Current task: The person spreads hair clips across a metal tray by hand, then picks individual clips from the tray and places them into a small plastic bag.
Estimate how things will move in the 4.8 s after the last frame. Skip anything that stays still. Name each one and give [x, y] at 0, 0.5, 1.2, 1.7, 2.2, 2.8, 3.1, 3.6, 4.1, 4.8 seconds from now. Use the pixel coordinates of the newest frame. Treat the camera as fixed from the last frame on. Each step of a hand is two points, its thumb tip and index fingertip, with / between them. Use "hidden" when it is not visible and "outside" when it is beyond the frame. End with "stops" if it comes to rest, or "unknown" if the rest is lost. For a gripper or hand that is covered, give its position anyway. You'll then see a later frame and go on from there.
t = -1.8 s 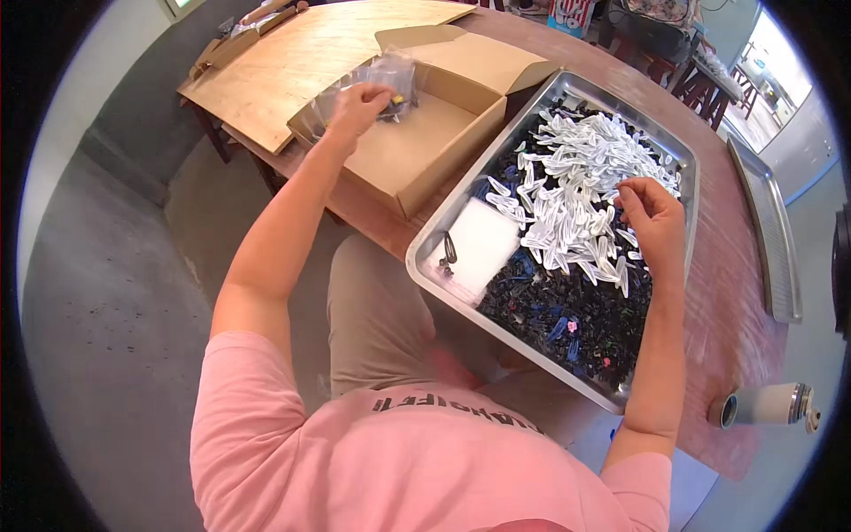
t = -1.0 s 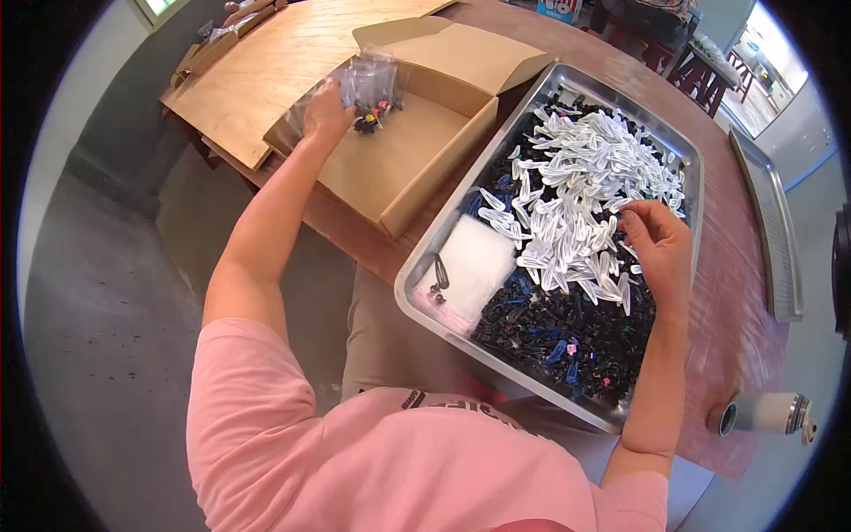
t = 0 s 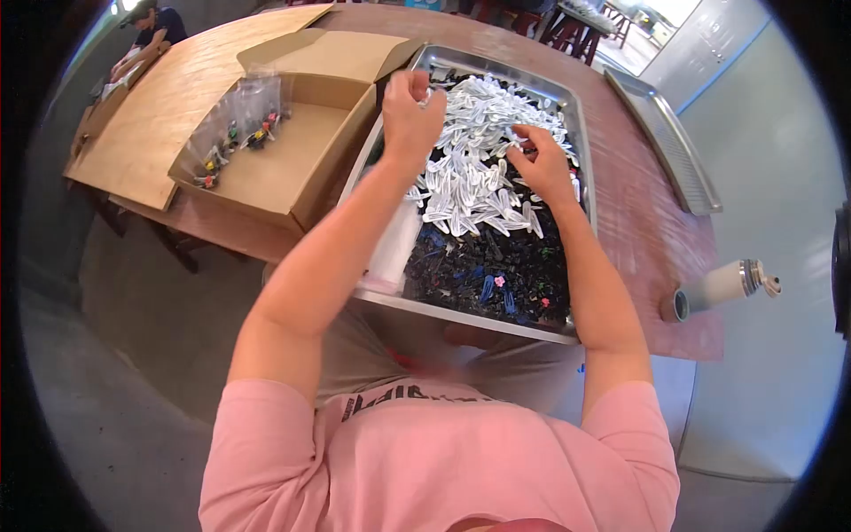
pile of white hair clips: [479, 157] [482, 151] [482, 154] [491, 144] [493, 148] [489, 147] [487, 143] [502, 145] [483, 135] [496, 135]
left hand: [438, 95]/[422, 81] [420, 106]/[413, 88] [429, 113]/[425, 96] [424, 99]/[419, 82] [421, 98]/[417, 82] [421, 101]/[418, 88] [427, 106]/[424, 92] [424, 108]/[421, 95] [390, 79]/[386, 76] [401, 84]/[396, 82]
right hand: [510, 150]/[515, 128] [445, 130]/[453, 103] [496, 164]/[496, 139] [420, 116]/[432, 102] [436, 194]/[436, 161] [487, 195]/[488, 161] [514, 183]/[516, 163] [415, 155]/[433, 123] [477, 180]/[476, 163] [444, 188]/[447, 176]

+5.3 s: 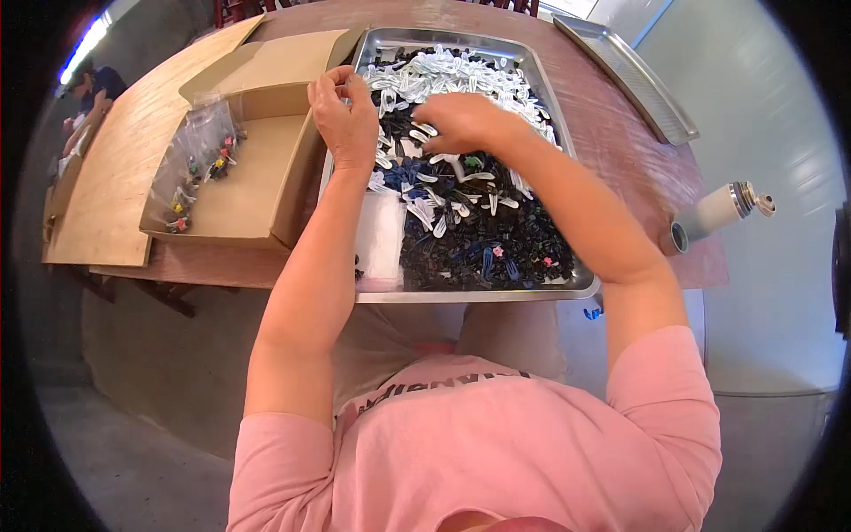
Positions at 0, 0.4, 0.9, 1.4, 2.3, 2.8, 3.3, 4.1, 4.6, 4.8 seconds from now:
pile of white hair clips: [455, 96] [464, 97] [444, 99] [472, 107] [464, 122] [462, 112] [467, 123] [461, 122] [472, 132] [472, 128]
left hand: [357, 75]/[351, 73] [357, 78]/[350, 75] [361, 78]/[354, 75] [366, 80]/[359, 76] [379, 84]/[373, 78] [382, 85]/[377, 81] [387, 86]/[380, 83] [386, 88]/[381, 85] [393, 89]/[385, 85] [394, 88]/[387, 84]
right hand: [430, 151]/[426, 128] [372, 140]/[375, 120] [470, 177]/[470, 157] [418, 187]/[417, 169] [539, 209]/[535, 175] [491, 170]/[490, 129] [487, 225]/[469, 194] [487, 161]/[487, 128] [514, 203]/[511, 186] [531, 188]/[526, 172]

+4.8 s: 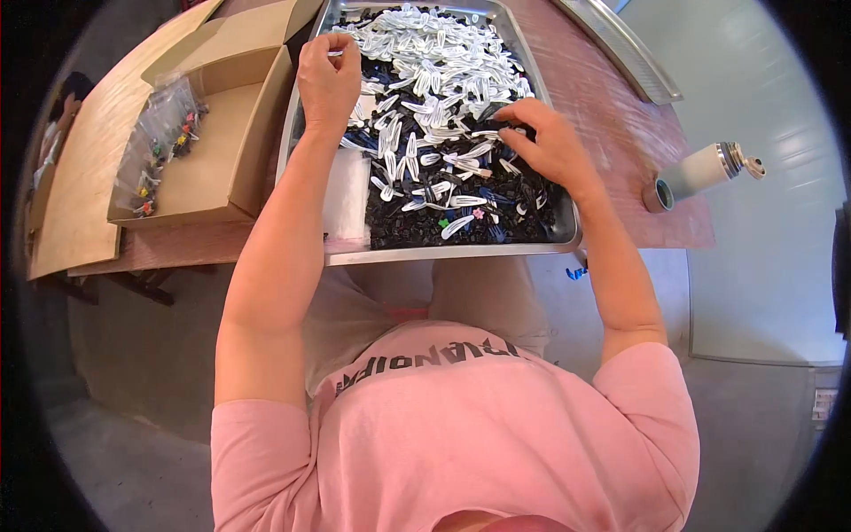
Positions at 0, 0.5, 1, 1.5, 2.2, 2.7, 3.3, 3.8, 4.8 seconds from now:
small clear plastic bag: hidden hidden [341, 205] [342, 199] [354, 171] [381, 158] [432, 95] [462, 87] [441, 77]
pile of white hair clips: [436, 73] [429, 75] [422, 47] stops
left hand: [354, 42]/[347, 40] [327, 35]/[322, 36] [332, 41]/[327, 40] [331, 39]/[327, 38] [328, 37]/[324, 38] [327, 36]/[322, 38] [364, 45]/[364, 42] [451, 79]/[458, 63] [436, 57]/[441, 61]
right hand: [504, 138]/[498, 121] [450, 144]/[447, 123] [346, 185]/[341, 152] [340, 161]/[347, 151] [357, 129]/[363, 132] [373, 113]/[378, 116] [456, 49]/[449, 58] [482, 66]/[476, 71] [447, 88]/[449, 45]

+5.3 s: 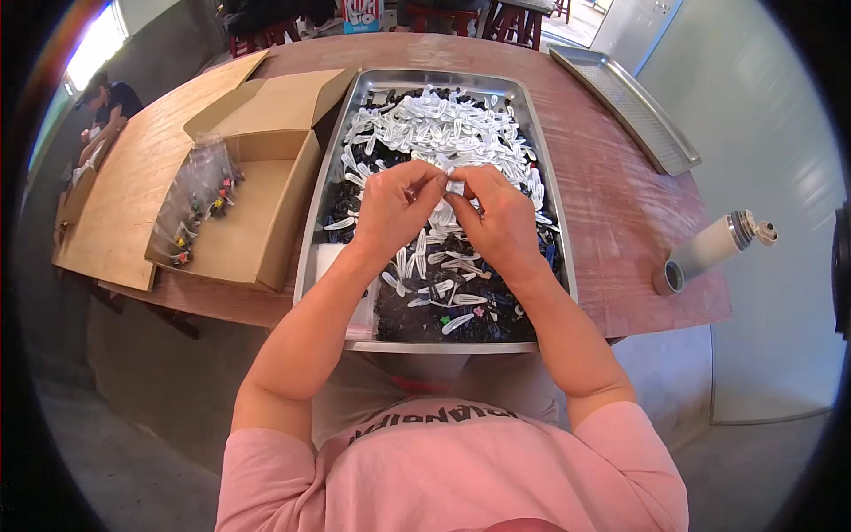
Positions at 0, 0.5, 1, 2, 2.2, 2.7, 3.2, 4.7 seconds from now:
small clear plastic bag: [447, 197] [443, 197] [442, 197] [454, 181] [445, 180] [442, 192] [441, 200] [444, 188]
left hand: [439, 180]/[437, 181] [439, 179]/[437, 183] [436, 177]/[435, 177] [445, 208]/[451, 151] [432, 196]/[440, 150] [433, 193]/[437, 159] [437, 200]/[434, 171] [443, 208]/[431, 185]
right hand: [452, 195]/[457, 173] [454, 200]/[457, 188] [446, 213]/[445, 192] [476, 169]/[454, 161] [459, 180]/[447, 169] [449, 193]/[438, 175] [435, 212]/[431, 180] [492, 178]/[493, 171]

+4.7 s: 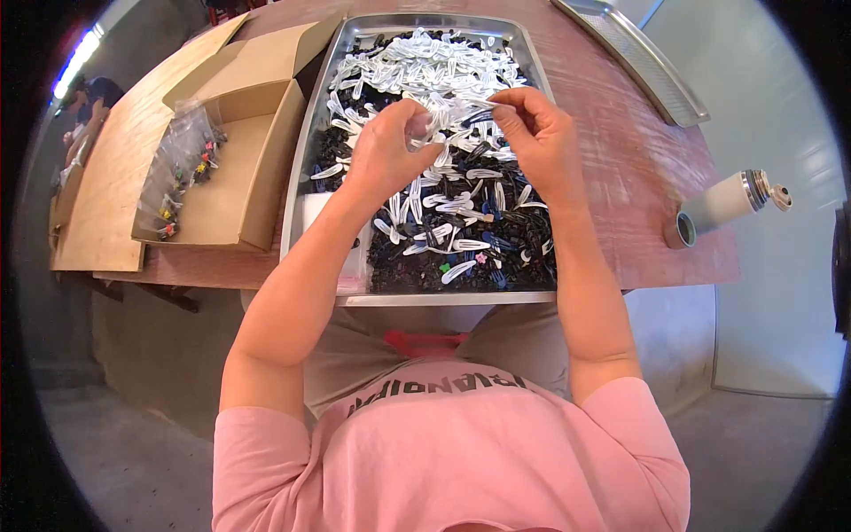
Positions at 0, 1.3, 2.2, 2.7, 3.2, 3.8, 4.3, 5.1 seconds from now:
left hand: [438, 147]/[423, 123] [458, 176]/[440, 136] [446, 151]/[418, 116] [446, 158]/[418, 124] [445, 162]/[420, 126] [453, 173]/[430, 130] [454, 171]/[431, 131] [445, 164]/[419, 125]
right hand: [492, 111]/[492, 104] [471, 126]/[470, 109] [480, 165]/[480, 150] [483, 156]/[487, 144] [491, 113]/[492, 98] [481, 122]/[483, 95] [484, 118]/[486, 100] [477, 166]/[474, 153]

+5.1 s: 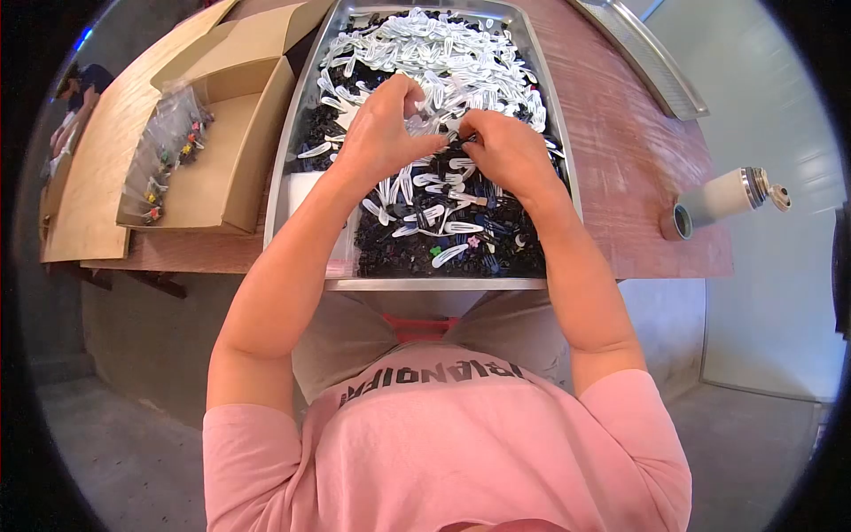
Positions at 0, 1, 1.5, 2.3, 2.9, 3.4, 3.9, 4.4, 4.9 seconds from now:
small clear plastic bag: [433, 106] [435, 111] [427, 105] [434, 106] [444, 113] [433, 88] [439, 104] stops
left hand: [438, 144]/[413, 102] [439, 147]/[416, 107] [433, 136]/[406, 100] [437, 140]/[411, 103] [447, 149]/[420, 110] [457, 114]/[438, 87] [455, 139]/[435, 92] [442, 128]/[420, 95] [441, 132]/[421, 99]
right hand: [472, 147]/[469, 134] [490, 91]/[488, 82] [468, 164]/[469, 149] [497, 84]/[503, 74] [473, 95]/[479, 84] [479, 91]/[483, 84] [458, 121]/[454, 111] [463, 158]/[466, 133] [451, 168]/[456, 139]

